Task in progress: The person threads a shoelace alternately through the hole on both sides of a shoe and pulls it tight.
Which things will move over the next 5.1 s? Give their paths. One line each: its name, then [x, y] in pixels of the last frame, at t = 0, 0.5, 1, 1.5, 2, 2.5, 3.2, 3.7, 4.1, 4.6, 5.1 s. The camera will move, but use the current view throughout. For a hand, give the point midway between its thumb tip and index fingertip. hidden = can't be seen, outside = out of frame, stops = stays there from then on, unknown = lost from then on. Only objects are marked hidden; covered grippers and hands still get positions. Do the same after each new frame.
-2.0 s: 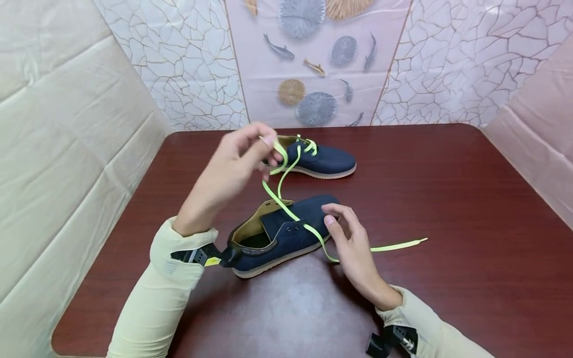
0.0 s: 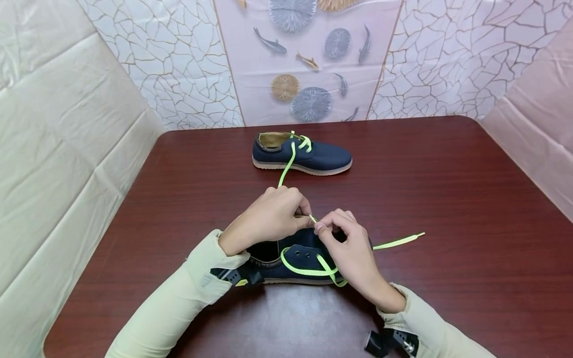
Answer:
right hand: [321, 229] [325, 236] [327, 238] [324, 239] [326, 239] [325, 239] [331, 239] [321, 238] [328, 238] [326, 237] [324, 235]

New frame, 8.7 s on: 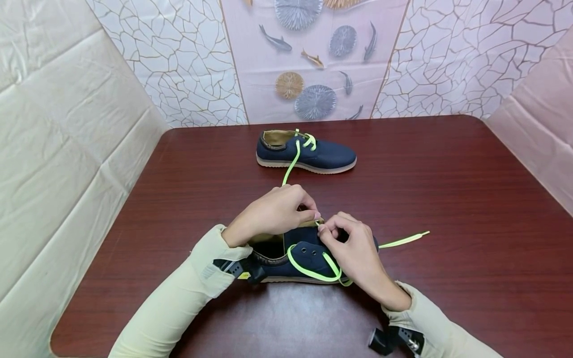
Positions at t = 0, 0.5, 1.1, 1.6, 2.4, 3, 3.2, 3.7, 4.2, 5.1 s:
neon green shoelace: [329, 267] [329, 266] [330, 265] [328, 260] [312, 207] [302, 202] [297, 198] [285, 192] [284, 192] [307, 208]
left hand: [323, 217] [324, 216] [322, 220] [317, 204] [292, 147] [237, 108] [217, 99] [172, 87] [164, 85] [235, 103]
right hand: [329, 235] [321, 231] [321, 230] [322, 229] [319, 231] [322, 226] [320, 227] [320, 227] [322, 226] [335, 197]

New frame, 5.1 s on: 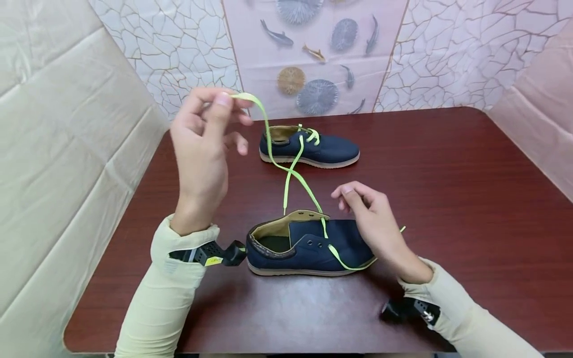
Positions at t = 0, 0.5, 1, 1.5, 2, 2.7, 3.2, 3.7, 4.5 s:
neon green shoelace: [315, 202] [322, 219] [325, 224] [327, 219] [325, 218] [322, 222] [320, 225] stops
left hand: [242, 99] [322, 168] [333, 199] [324, 228] [311, 241] [313, 239] stops
right hand: [340, 191] [321, 166] [331, 205] [327, 215] [326, 225] [323, 235] [322, 239] [323, 246] [323, 245]

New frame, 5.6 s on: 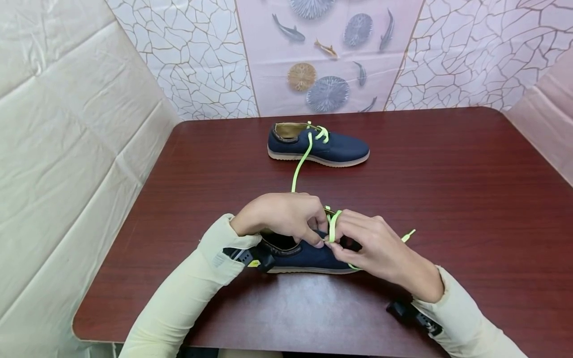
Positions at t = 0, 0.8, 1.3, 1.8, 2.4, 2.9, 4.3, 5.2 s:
left hand: [325, 246] [327, 243] [325, 240] [327, 238] [313, 221] [298, 177] [333, 187] [325, 211]
right hand: [338, 244] [339, 244] [338, 245] [333, 252] [335, 257] [333, 259] [340, 207] [333, 219]

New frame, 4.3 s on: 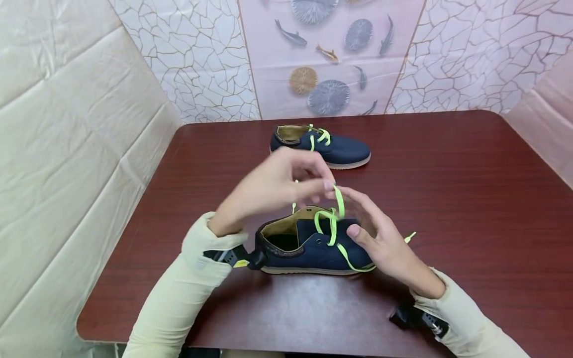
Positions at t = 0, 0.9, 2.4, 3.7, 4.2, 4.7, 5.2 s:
left hand: [335, 188] [327, 212] [312, 210] [310, 220] [311, 219] [312, 217] [305, 211]
right hand: [342, 208] [335, 219] [322, 225] [321, 233] [320, 231] [316, 227] [323, 221]

